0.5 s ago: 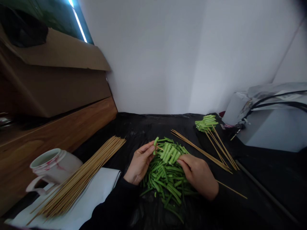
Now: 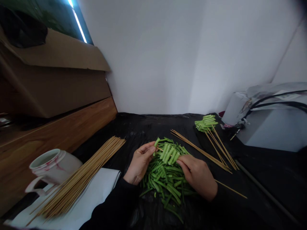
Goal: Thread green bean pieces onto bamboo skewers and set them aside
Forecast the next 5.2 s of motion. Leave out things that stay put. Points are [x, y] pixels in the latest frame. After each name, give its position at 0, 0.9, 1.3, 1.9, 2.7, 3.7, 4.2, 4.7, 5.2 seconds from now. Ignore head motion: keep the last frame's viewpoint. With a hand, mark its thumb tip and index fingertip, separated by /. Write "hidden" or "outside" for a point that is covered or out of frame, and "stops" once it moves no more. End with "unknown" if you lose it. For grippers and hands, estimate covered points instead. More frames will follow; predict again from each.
bamboo skewer loaded with green beans: [173, 155] [172, 156] [173, 156] [172, 157] [172, 157] [182, 144] [183, 143] [176, 150] [173, 154]
green bean piece: [156, 144] [157, 149] [158, 149] [160, 148] [161, 150] [172, 136] [173, 134] [166, 143] [162, 148]
green bean piece: hidden hidden hidden hidden hidden hidden [178, 165] [154, 144] [153, 144]
left hand: [157, 148]/[155, 143] [158, 149]/[158, 147] [159, 150]/[159, 147] [160, 151]/[160, 149] [162, 153]/[162, 151] [179, 186]/[181, 183] [173, 168]/[174, 167] [155, 146]/[155, 142] [154, 146]/[156, 143]
right hand: [179, 161]/[177, 165] [180, 161]/[179, 167] [180, 161]/[180, 167] [179, 162]/[180, 169] [179, 162]/[181, 169] [188, 151]/[186, 155] [189, 150]/[187, 154] [184, 156]/[181, 159] [180, 160]/[178, 163]

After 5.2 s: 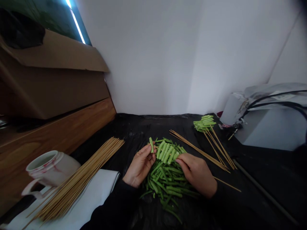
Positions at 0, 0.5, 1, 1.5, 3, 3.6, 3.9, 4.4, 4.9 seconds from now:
bamboo skewer loaded with green beans: [171, 155] [171, 155] [171, 155] [171, 155] [163, 152] [159, 149] [154, 144] [192, 119] [194, 129]
green bean piece: [160, 149] [160, 149] [160, 150] [160, 150] [152, 146] [147, 144] [142, 140] hidden hidden
green bean piece: [152, 145] [154, 146] [154, 146] [156, 147] [149, 145] [145, 143] [140, 140] hidden hidden
left hand: [153, 147]/[155, 143] [154, 148]/[153, 144] [153, 147]/[153, 144] [155, 148]/[155, 146] [159, 150]/[160, 147] [161, 152]/[161, 150] [156, 148]/[153, 145] [158, 150]/[158, 143] [158, 150]/[159, 144]
right hand: [178, 160]/[177, 164] [178, 160]/[177, 164] [178, 160]/[178, 165] [178, 161]/[177, 165] [179, 160]/[175, 162] [180, 159]/[175, 159] [183, 156]/[178, 155] [210, 139]/[208, 136] [213, 145]/[207, 142]

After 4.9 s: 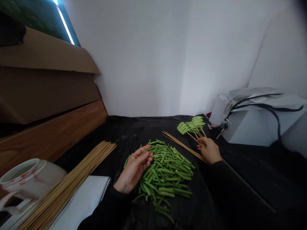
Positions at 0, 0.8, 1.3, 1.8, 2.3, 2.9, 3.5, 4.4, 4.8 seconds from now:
thin bamboo skewer: hidden hidden [186, 148] [187, 146] [193, 132] [190, 140] [203, 158] [196, 154] [177, 162]
left hand: [149, 153]/[151, 146] [151, 154]/[152, 149] [151, 154]/[153, 150] [152, 154]/[153, 150] [151, 154]/[153, 150] [152, 155]/[154, 151] [153, 156]/[155, 152] stops
right hand: [202, 145]/[197, 142] [187, 148]/[187, 149] [190, 148]/[190, 151] [190, 147]/[190, 150] [195, 139]/[190, 136] [184, 148]/[178, 145] [176, 154]/[174, 146] [173, 152]/[171, 150] [161, 171]/[156, 150]

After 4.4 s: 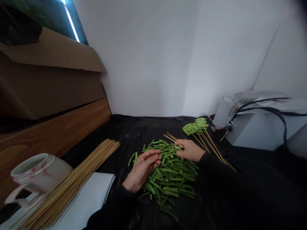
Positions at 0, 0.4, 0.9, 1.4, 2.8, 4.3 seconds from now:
thin bamboo skewer: [201, 155] [183, 162] [193, 159] [183, 155] [190, 164] [193, 166]
left hand: [160, 156]/[161, 152] [159, 156]/[160, 153] [161, 156]/[162, 154] [158, 154]/[159, 152] [153, 150]/[154, 148] [152, 150]/[153, 147]
right hand: [178, 153]/[175, 150] [167, 170]/[162, 150] [177, 154]/[177, 158] [165, 152]/[168, 154] [174, 157]/[169, 153] [174, 160]/[168, 155]

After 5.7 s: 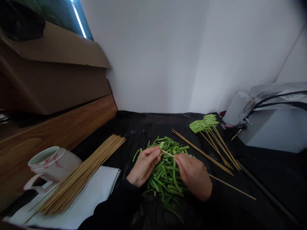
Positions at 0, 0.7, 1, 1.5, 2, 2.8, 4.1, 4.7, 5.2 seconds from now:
thin bamboo skewer: [201, 171] [200, 172] [197, 173] [199, 173] [203, 168] [214, 162] [192, 167] [196, 168] [200, 170]
green bean piece: [161, 147] [163, 147] [164, 148] [168, 152] [174, 150] [185, 145] [169, 156] [170, 152] [169, 152]
left hand: [161, 151]/[161, 148] [163, 152]/[163, 150] [164, 153]/[164, 151] [169, 157]/[168, 158] [171, 158]/[170, 153] [166, 154]/[167, 151] [169, 158]/[170, 156] [158, 148]/[159, 146] [157, 146]/[158, 147]
right hand: [178, 159]/[175, 165] [177, 160]/[174, 163] [176, 160]/[174, 166] [176, 161]/[173, 165] [179, 154]/[177, 157] [189, 149]/[187, 151] [172, 159]/[169, 159] [178, 159]/[170, 152] [178, 159]/[171, 154]

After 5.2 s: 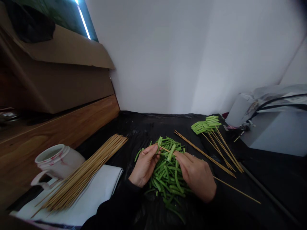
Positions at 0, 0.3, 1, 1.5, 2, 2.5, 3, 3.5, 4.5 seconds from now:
thin bamboo skewer: [202, 171] [203, 171] [203, 171] [204, 172] [204, 173] [203, 173] [201, 173] [214, 167] [202, 165]
green bean piece: [172, 152] [171, 152] [172, 152] [172, 153] [172, 154] [172, 154] [171, 153] [187, 142] [178, 151]
green bean piece: [159, 144] [159, 144] [159, 144] [161, 146] [162, 146] [164, 146] [169, 150] [184, 140] [175, 151]
left hand: [160, 146]/[161, 147] [160, 146]/[161, 147] [159, 146]/[159, 145] [161, 148]/[161, 146] [161, 149]/[161, 147] [163, 150]/[163, 150] [169, 155]/[169, 154] [169, 154]/[169, 151] [170, 155]/[171, 153]
right hand: [181, 160]/[173, 154] [181, 160]/[173, 154] [181, 159]/[174, 154] [182, 161]/[174, 155] [181, 161]/[173, 156] [181, 161]/[174, 158] [179, 161]/[172, 158] [189, 148]/[185, 147] [182, 155]/[183, 160]

